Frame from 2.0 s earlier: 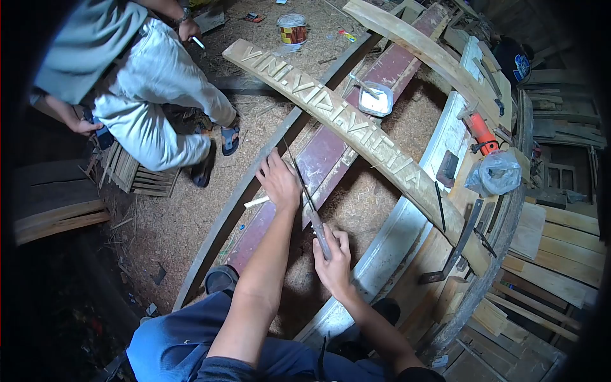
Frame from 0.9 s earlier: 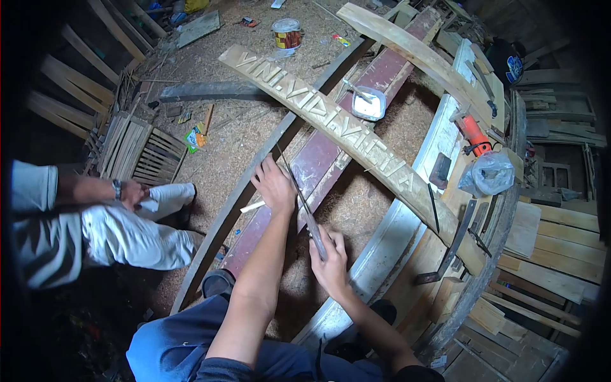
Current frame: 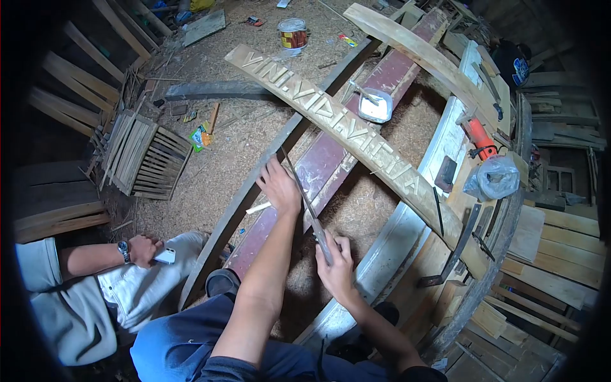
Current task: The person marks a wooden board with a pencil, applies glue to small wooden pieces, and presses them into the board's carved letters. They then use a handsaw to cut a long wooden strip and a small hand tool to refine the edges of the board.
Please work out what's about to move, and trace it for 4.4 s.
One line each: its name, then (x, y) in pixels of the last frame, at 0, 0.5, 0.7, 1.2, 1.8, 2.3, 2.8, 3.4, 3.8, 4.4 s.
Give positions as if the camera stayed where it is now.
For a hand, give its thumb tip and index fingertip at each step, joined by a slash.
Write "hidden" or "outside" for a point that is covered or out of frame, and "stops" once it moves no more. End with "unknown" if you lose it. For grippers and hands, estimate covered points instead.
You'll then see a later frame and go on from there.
handsaw with brown handle: (309, 206) (305, 198) (309, 202) (310, 202) (312, 204) (306, 194) (312, 203) (313, 207) (307, 195) (308, 198)

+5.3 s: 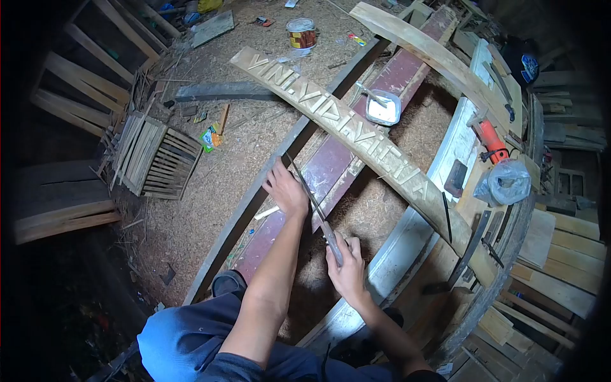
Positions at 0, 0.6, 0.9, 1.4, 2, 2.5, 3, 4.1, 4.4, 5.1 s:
handsaw with brown handle: (317, 209) (320, 211) (318, 209) (336, 197) (319, 208) (311, 196) (323, 212) (317, 204) (315, 199) (320, 205)
right hand: (328, 243)/(335, 224) (333, 249)/(339, 231) (331, 245)/(337, 226) (345, 238)/(353, 220) (333, 244)/(339, 226) (324, 234)/(330, 215) (335, 246)/(341, 228) (330, 241)/(335, 222) (326, 236)/(332, 218) (334, 239)/(339, 222)

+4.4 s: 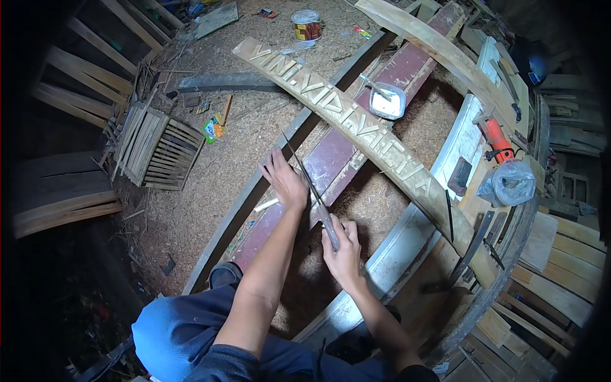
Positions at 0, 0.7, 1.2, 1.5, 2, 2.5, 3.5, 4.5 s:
right hand: (325, 231)/(332, 213) (333, 234)/(338, 217) (327, 229)/(334, 211) (325, 227)/(332, 208) (335, 242)/(341, 224) (331, 227)/(335, 210) (337, 230)/(342, 213) (336, 233)/(341, 217)

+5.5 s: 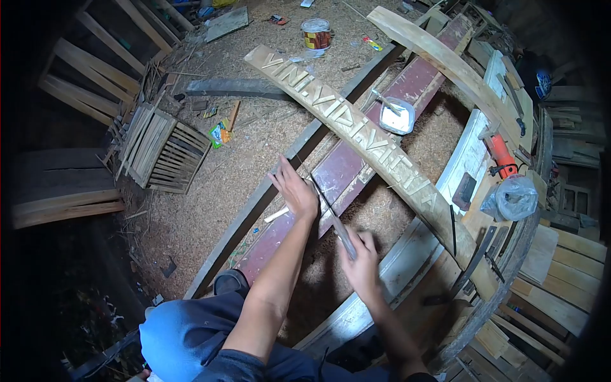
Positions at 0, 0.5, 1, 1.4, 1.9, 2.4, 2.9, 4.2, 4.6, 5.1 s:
handsaw with brown handle: (328, 204) (332, 212) (333, 209) (333, 211) (324, 189) (334, 210) (331, 203) (335, 210) (338, 219) (308, 225)
thin pale wooden strip: (279, 214) (279, 212) (279, 212) (278, 210) (279, 210) (279, 209) (280, 209) (282, 208) (283, 210) (279, 233)
left hand: (304, 177)/(279, 151) (302, 177)/(279, 151) (301, 176)/(277, 151) (301, 177)/(280, 150) (303, 177)/(280, 149) (302, 176)/(282, 150) (303, 176)/(280, 150) (305, 175)/(282, 149) (298, 168)/(290, 154) (312, 202)/(311, 195)
right hand: (340, 241)/(347, 224) (344, 246)/(350, 229) (346, 242)/(351, 226) (346, 252)/(352, 234) (332, 230)/(339, 214) (343, 249)/(346, 231) (338, 240)/(346, 222) (345, 248)/(352, 231) (343, 241)/(353, 226) (333, 234)/(343, 219)

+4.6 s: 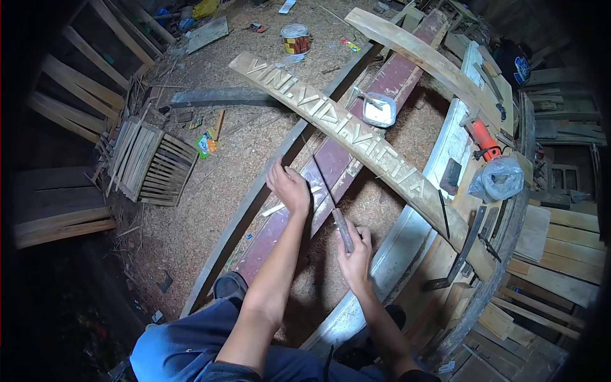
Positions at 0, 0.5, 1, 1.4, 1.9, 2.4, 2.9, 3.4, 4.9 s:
handsaw with brown handle: (333, 202) (283, 224) (255, 202) (245, 206) (324, 261) stops
thin pale wooden strip: (277, 208) (275, 231) (295, 200) (262, 236) (302, 182) (360, 263) (327, 354) (267, 333) (338, 380)
left hand: (289, 166)/(279, 154) (304, 198)/(303, 191) (291, 204)/(290, 199) (289, 196)/(287, 191) (302, 186)/(298, 177) (451, 273)/(460, 229) (394, 342)/(427, 321) (344, 338)/(400, 310) (404, 358)/(447, 340)
right hand: (338, 232)/(346, 217) (328, 227)/(336, 211) (314, 221)/(322, 199) (311, 222)/(315, 202) (322, 210)/(329, 196) (484, 246)/(443, 251) (455, 333)/(408, 323) (404, 316)/(403, 301) (445, 348)/(461, 332)

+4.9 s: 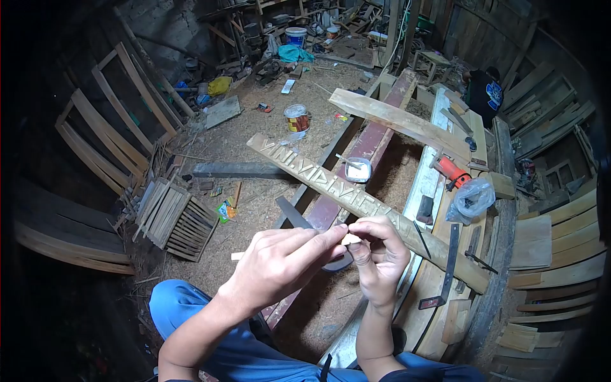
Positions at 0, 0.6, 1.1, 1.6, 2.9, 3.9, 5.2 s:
handsaw with brown handle: (298, 221) (298, 221) (298, 221) (298, 221) (306, 229) (288, 250) (285, 266)
thin pale wooden strip: (296, 247) (332, 226) (326, 227) (330, 229) (286, 237) (283, 252) (284, 264)
left hand: (332, 250)/(340, 226) (326, 230)/(331, 228) (318, 218)/(322, 240) (320, 215)/(324, 237) (288, 234)/(281, 235) (286, 251)/(283, 251) (284, 264)/(281, 262)
right hand: (347, 237)/(349, 225) (339, 230)/(345, 221) (339, 232)/(346, 229) (332, 230)/(338, 223) (317, 263)/(323, 244) (307, 280)/(309, 268) (304, 287)/(308, 274)

